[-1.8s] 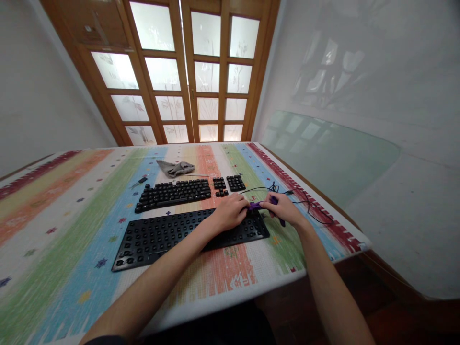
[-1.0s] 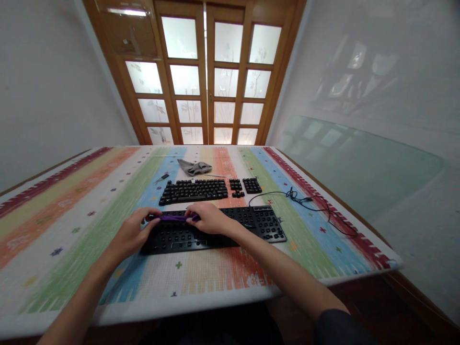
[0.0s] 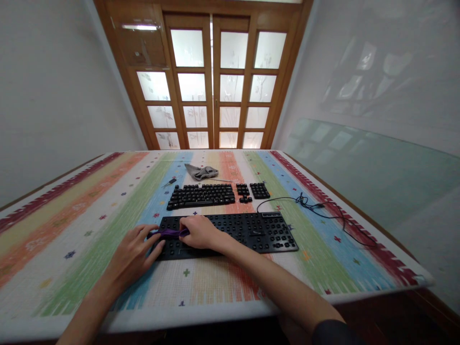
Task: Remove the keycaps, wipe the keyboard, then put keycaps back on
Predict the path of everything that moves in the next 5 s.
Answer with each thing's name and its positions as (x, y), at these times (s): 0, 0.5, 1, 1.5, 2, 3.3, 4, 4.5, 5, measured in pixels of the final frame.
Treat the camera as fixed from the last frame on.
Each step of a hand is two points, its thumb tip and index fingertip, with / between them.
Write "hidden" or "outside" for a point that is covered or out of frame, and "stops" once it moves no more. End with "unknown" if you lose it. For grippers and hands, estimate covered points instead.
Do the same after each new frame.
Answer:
purple cleaning cloth: (172, 233) (174, 233) (175, 233) (179, 233) (180, 234) (185, 233) (189, 232) (197, 232) (203, 232)
left hand: (161, 242)/(163, 236) (161, 238)/(161, 240) (169, 240)/(164, 238) (174, 245)/(168, 231) (175, 248)/(171, 236) (180, 250)/(178, 236) (181, 250)/(181, 235) (188, 244)/(191, 235) (195, 241)/(196, 236)
right hand: (178, 238)/(181, 233) (178, 238)/(184, 235) (182, 238)/(187, 237) (184, 239)/(189, 237) (186, 238)/(190, 238) (191, 236)/(195, 236) (194, 234)/(200, 235) (202, 234)/(208, 235) (207, 234)/(214, 236)

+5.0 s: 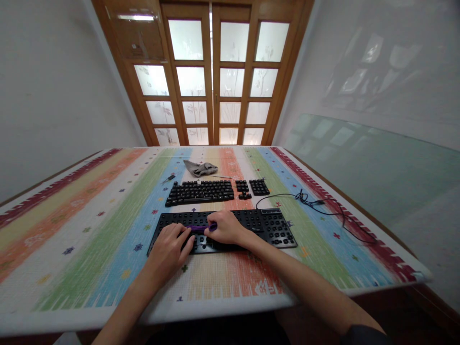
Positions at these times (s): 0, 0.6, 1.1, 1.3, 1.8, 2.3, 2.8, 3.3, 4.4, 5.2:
purple cleaning cloth: (201, 229) (214, 228) (225, 227) (229, 227) (235, 225) (247, 225) (250, 224) (251, 224) (261, 224) (266, 223)
left hand: (193, 238)/(194, 233) (207, 240)/(206, 232) (218, 240)/(217, 233) (223, 240)/(220, 234) (230, 240)/(226, 233) (240, 239)/(237, 232) (244, 236)/(239, 232) (243, 237)/(239, 234) (252, 234)/(248, 230) (254, 233)/(255, 230)
right hand: (206, 231)/(212, 232) (220, 229)/(226, 230) (230, 227)/(236, 228) (234, 227)/(240, 228) (241, 226)/(246, 228) (252, 225)/(259, 227) (256, 224)/(263, 227) (257, 223)/(262, 226) (267, 222)/(273, 225) (273, 221)/(278, 224)

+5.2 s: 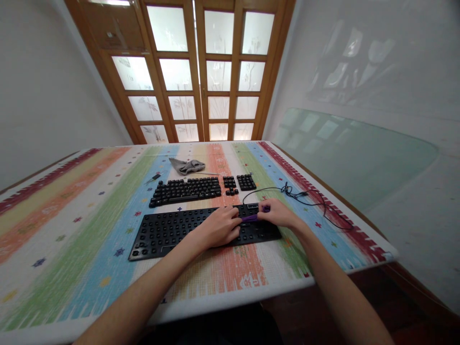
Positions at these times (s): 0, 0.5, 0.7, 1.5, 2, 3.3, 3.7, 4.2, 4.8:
purple cleaning cloth: (252, 218) (261, 216) (266, 216) (278, 215) (280, 215) (154, 238) (158, 237) (159, 237) (162, 238)
left hand: (240, 228)/(240, 226) (250, 229)/(248, 225) (255, 231)/(252, 224) (272, 231)/(265, 223) (264, 222)/(268, 221) (132, 244)/(137, 241) (133, 244)/(143, 240) (137, 248)/(143, 243) (145, 249)/(147, 243)
right hand: (258, 215)/(263, 218) (266, 213)/(271, 217) (270, 213)/(274, 219) (278, 211)/(286, 212) (279, 211)/(288, 214) (165, 241)/(170, 236) (171, 236)/(175, 233) (173, 236)/(177, 235) (174, 236)/(178, 236)

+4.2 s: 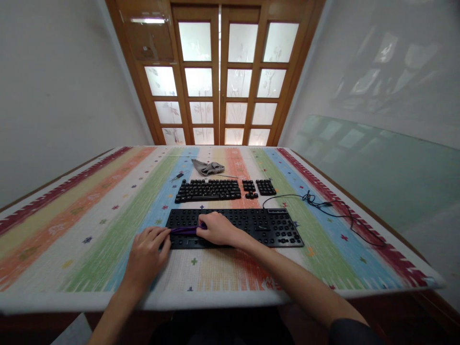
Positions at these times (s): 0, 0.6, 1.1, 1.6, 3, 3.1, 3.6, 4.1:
purple cleaning cloth: (185, 230) (188, 231) (189, 231) (191, 230) (200, 228) (199, 229) (199, 231) (201, 232)
left hand: (168, 237)/(171, 233) (175, 239)/(175, 233) (177, 242)/(176, 233) (181, 244)/(179, 233) (190, 246)/(190, 231) (190, 246)/(188, 231) (189, 240)/(185, 230) (189, 240)/(188, 231)
right hand: (198, 231)/(200, 230) (198, 231)/(201, 231) (199, 231)/(202, 232) (200, 231)/(205, 234) (212, 228)/(214, 227) (213, 228)/(210, 226) (208, 232)/(209, 231) (212, 232)/(216, 234)

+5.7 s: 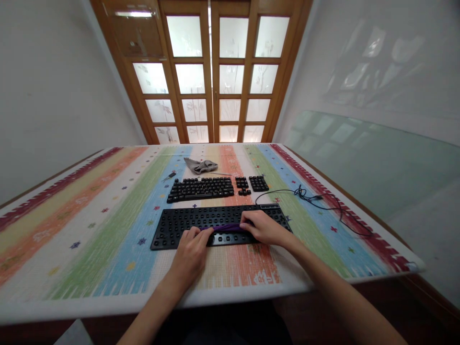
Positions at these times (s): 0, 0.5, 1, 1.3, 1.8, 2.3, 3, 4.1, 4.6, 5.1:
purple cleaning cloth: (229, 228) (237, 227) (243, 226) (254, 226) (255, 226) (259, 225) (260, 226) (252, 226) (258, 226) (262, 225)
left hand: (198, 244)/(213, 230) (222, 241)/(223, 231) (221, 238)/(230, 232) (225, 239)/(239, 230) (242, 242)/(241, 231) (240, 243)/(244, 233) (239, 241)/(246, 232) (247, 231)/(245, 232) (249, 226)/(247, 227) (253, 227)/(250, 229)
right hand: (241, 226)/(243, 230) (248, 226)/(251, 230) (255, 225)/(258, 229) (265, 224)/(268, 228) (266, 224)/(268, 228) (269, 224)/(272, 228) (272, 223)/(274, 227) (256, 225)/(251, 229) (265, 224)/(259, 228) (269, 227)/(263, 230)

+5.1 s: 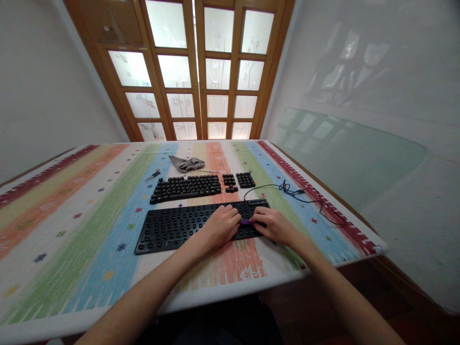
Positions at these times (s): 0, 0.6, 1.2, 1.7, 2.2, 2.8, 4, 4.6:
purple cleaning cloth: (248, 221) (256, 220) (264, 218) (272, 217) (280, 215) (283, 211) (152, 236) (162, 237)
left hand: (239, 224)/(237, 226) (244, 227)/(248, 226) (251, 225)/(254, 224) (253, 227)/(256, 224) (268, 229)/(266, 222) (265, 221)/(270, 221) (124, 242)/(127, 242) (140, 249)/(142, 244)
right hand: (255, 223)/(250, 226) (262, 218)/(259, 221) (260, 220)/(262, 218) (273, 217)/(280, 221) (281, 216)/(291, 215) (287, 210)/(294, 213) (174, 238)/(175, 238) (187, 238)/(187, 240)

